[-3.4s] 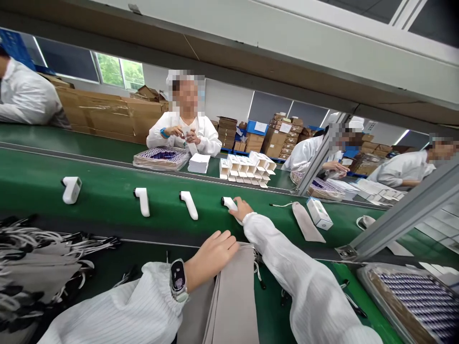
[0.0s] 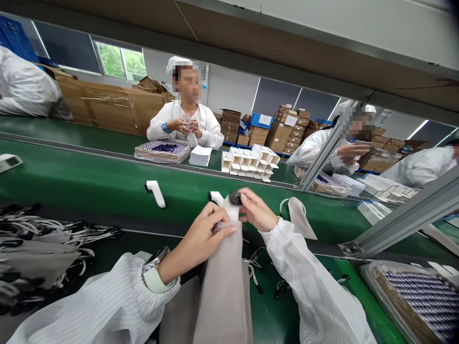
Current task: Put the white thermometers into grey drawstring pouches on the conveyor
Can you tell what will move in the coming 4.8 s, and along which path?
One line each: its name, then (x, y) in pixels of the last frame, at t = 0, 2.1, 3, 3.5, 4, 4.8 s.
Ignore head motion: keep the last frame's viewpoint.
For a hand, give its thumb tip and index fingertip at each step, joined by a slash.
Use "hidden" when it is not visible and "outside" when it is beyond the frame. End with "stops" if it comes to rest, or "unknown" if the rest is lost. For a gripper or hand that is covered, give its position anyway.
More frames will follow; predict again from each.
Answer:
white thermometer: (217, 198) (259, 204) (228, 219) hidden hidden hidden
white thermometer: (156, 192) (156, 192) (156, 192) (156, 192) (156, 192) (259, 198)
grey drawstring pouch: (223, 277) (393, 238) stops
grey drawstring pouch: hidden (240, 300) (209, 294) (242, 285) (280, 202) (338, 223)
left hand: (233, 228)/(226, 231) (230, 264)/(239, 269) (228, 220)/(222, 226) (220, 225)/(199, 248) (236, 245)/(242, 235) (234, 251)/(226, 255)
right hand: (239, 198)/(236, 197) (263, 211)/(263, 201) (235, 212)/(229, 214) (262, 194)/(256, 200) (274, 194)/(283, 189) (254, 197)/(260, 183)

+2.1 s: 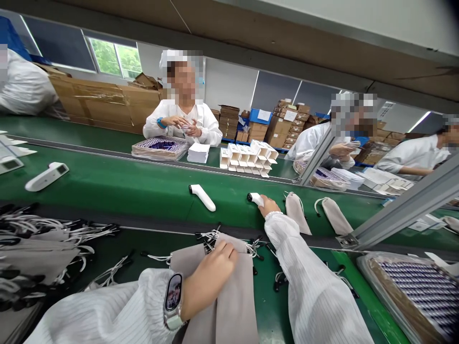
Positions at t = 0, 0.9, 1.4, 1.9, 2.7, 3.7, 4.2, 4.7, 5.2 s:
white thermometer: (257, 200) (225, 214) hidden hidden hidden hidden hidden hidden hidden
white thermometer: (203, 197) (203, 197) (203, 197) (203, 197) (254, 193) hidden hidden hidden hidden
grey drawstring pouch: (235, 291) (195, 285) (224, 277) (275, 197) (332, 215) stops
grey drawstring pouch: hidden (230, 290) (230, 290) (230, 290) (239, 292) (227, 275) (241, 291) (264, 208) (267, 207)
grey drawstring pouch: hidden hidden hidden hidden hidden (257, 299) (239, 299) (224, 298) (221, 298)
left hand: (227, 258)/(236, 263) (223, 215)/(218, 221) (214, 220)/(193, 242) (232, 240)/(238, 230) (231, 245)/(223, 249) (224, 227)/(207, 242) (220, 228)/(224, 238) (231, 282)/(224, 294) (216, 244)/(217, 244)
right hand: (261, 207)/(261, 196) (231, 207)/(225, 209) (258, 189)/(252, 195) (271, 189)/(281, 184) (251, 192)/(257, 178) (246, 202)/(245, 208) (214, 235)/(217, 216) (261, 204)/(270, 196) (229, 251)/(225, 240)

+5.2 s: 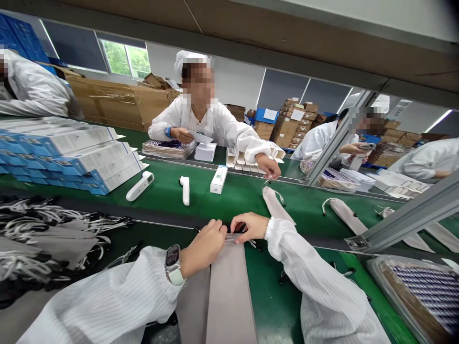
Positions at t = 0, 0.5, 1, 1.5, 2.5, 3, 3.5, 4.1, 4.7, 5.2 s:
white thermometer: (185, 189) (190, 190) (230, 197) hidden hidden hidden hidden hidden hidden hidden
white thermometer: (140, 186) (140, 186) (140, 186) (140, 186) (140, 186) (140, 186) (233, 192) (228, 214) hidden hidden
grey drawstring pouch: (230, 291) (218, 288) (215, 273) (205, 263) (253, 200) (352, 216) stops
grey drawstring pouch: hidden hidden hidden (236, 280) (236, 280) (230, 273) (232, 266) (221, 267) (219, 261) (247, 263)
grey drawstring pouch: (193, 308) (193, 308) (193, 308) (193, 308) (193, 308) (193, 308) (193, 308) (193, 308) (193, 308) (213, 303)
left hand: (225, 240)/(225, 241) (219, 245)/(233, 236) (224, 239)/(221, 243) (225, 210)/(224, 214) (232, 227)/(232, 209) (222, 238)/(225, 239) (233, 226)/(227, 234) (230, 220)/(226, 226) (225, 217)/(217, 223) (221, 216)/(211, 247)
right hand: (237, 247)/(234, 237) (184, 196)/(190, 184) (240, 191)/(249, 173) (231, 199)/(227, 214) (253, 189)/(260, 184) (210, 198)/(215, 191) (233, 192)/(240, 179) (226, 204)/(229, 211) (239, 196)/(238, 194) (227, 262)/(208, 229)

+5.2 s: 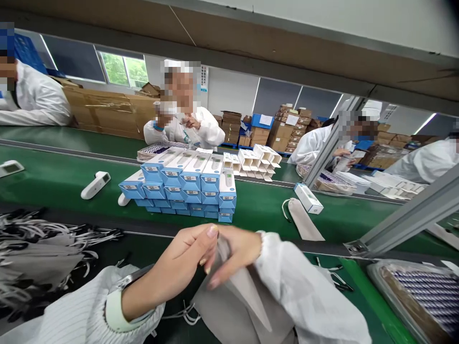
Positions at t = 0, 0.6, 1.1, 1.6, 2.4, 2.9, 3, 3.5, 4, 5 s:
white thermometer: (124, 199) (124, 199) (124, 199) (124, 199) (124, 199) (124, 199) (124, 199) (124, 199) (198, 201) (216, 220)
grey drawstring pouch: (240, 279) (284, 208) (315, 226) (315, 226) (315, 226) (315, 226) (315, 226) (315, 226) (315, 226) hidden
grey drawstring pouch: (239, 299) (239, 299) (239, 299) (230, 292) (241, 295) (224, 300) (222, 299) (228, 300) (214, 293) (202, 282)
grey drawstring pouch: (207, 314) (228, 317) (204, 300) (194, 288) (177, 298) (172, 306) stops
left hand: (213, 227)/(202, 262) (230, 311)/(228, 255) (213, 278)/(220, 265) (196, 305)/(219, 275) (184, 280)/(197, 278) (214, 247)/(218, 254) (215, 248)/(219, 257) (224, 253)/(230, 252) (223, 244)/(224, 252) (217, 222)/(218, 233)
right hand: (220, 277)/(201, 241) (292, 192)/(308, 191) (292, 187)/(297, 181) (239, 275)/(241, 252) (228, 257)/(220, 241) (216, 258)/(224, 247) (217, 258)/(225, 246) (214, 243)/(209, 236) (211, 207)/(212, 187) (226, 207)/(221, 218)

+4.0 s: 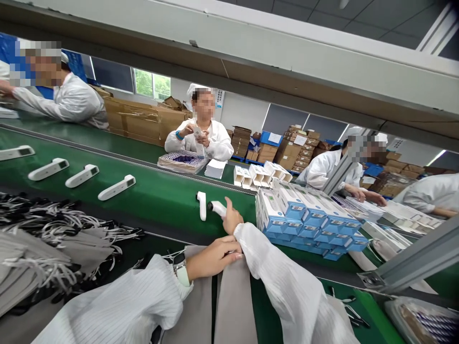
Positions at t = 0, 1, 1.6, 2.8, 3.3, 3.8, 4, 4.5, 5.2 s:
white thermometer: (219, 209) (249, 229) hidden hidden hidden hidden hidden hidden hidden
white thermometer: (202, 204) (202, 204) (202, 204) (260, 212) (257, 223) hidden hidden hidden hidden
grey drawstring pouch: (235, 301) (231, 286) (275, 282) (330, 241) stops
grey drawstring pouch: hidden (253, 309) (253, 309) (243, 319) (271, 305) (216, 293) (216, 293) (244, 293) (283, 222)
grey drawstring pouch: (192, 308) (192, 308) (192, 308) (192, 308) (192, 308) (192, 308) (192, 308) (192, 308) (235, 312)
left hand: (241, 254)/(241, 263) (240, 232)/(239, 242) (250, 248)/(234, 266) (230, 276)/(242, 285) (249, 270)/(239, 273) (235, 230)/(232, 235) (232, 233)/(226, 240) (237, 227)/(237, 242) (227, 275)/(238, 276)
right hand: (226, 217)/(228, 198) (247, 218)/(240, 228) (263, 213)/(254, 218) (263, 217)/(267, 207) (258, 212)/(269, 196) (237, 228)/(233, 253) (239, 230)/(242, 232) (226, 260)/(222, 242) (247, 213)/(250, 209)

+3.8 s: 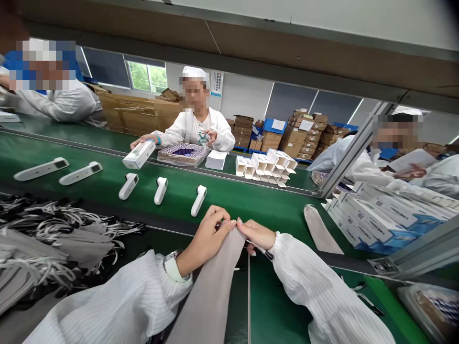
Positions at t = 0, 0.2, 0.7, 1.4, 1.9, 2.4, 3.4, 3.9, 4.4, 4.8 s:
white thermometer: (199, 200) (199, 200) (199, 200) (199, 200) (238, 209) (233, 225) hidden hidden hidden hidden
white thermometer: (161, 190) (161, 190) (161, 190) (161, 190) (161, 190) (161, 190) (161, 190) (161, 190) (255, 205) (276, 196)
grey drawstring pouch: (212, 287) (212, 286) (240, 288) (284, 211) (284, 211) (284, 211) hidden hidden hidden hidden
grey drawstring pouch: (194, 292) (194, 292) (194, 292) (235, 304) (233, 295) (219, 283) (246, 274) (288, 210) (305, 219) (305, 219)
grey drawstring pouch: hidden hidden hidden hidden hidden hidden (220, 304) (233, 321) (225, 307) (226, 308)
left hand: (233, 220)/(231, 226) (230, 224)/(225, 230) (233, 217)/(235, 232) (228, 265)/(240, 265) (242, 255)/(234, 266) (235, 229)/(230, 237) (229, 216)/(223, 237) (201, 306)/(201, 290) (230, 264)/(237, 263) (232, 261)/(231, 274)
right hand: (236, 218)/(233, 244) (238, 220)/(242, 222) (224, 251)/(221, 232) (248, 202)/(251, 198) (244, 202)/(249, 187) (236, 217)/(234, 226) (247, 224)/(238, 228) (286, 204)/(299, 200) (254, 215)/(258, 203) (265, 202)/(276, 190)

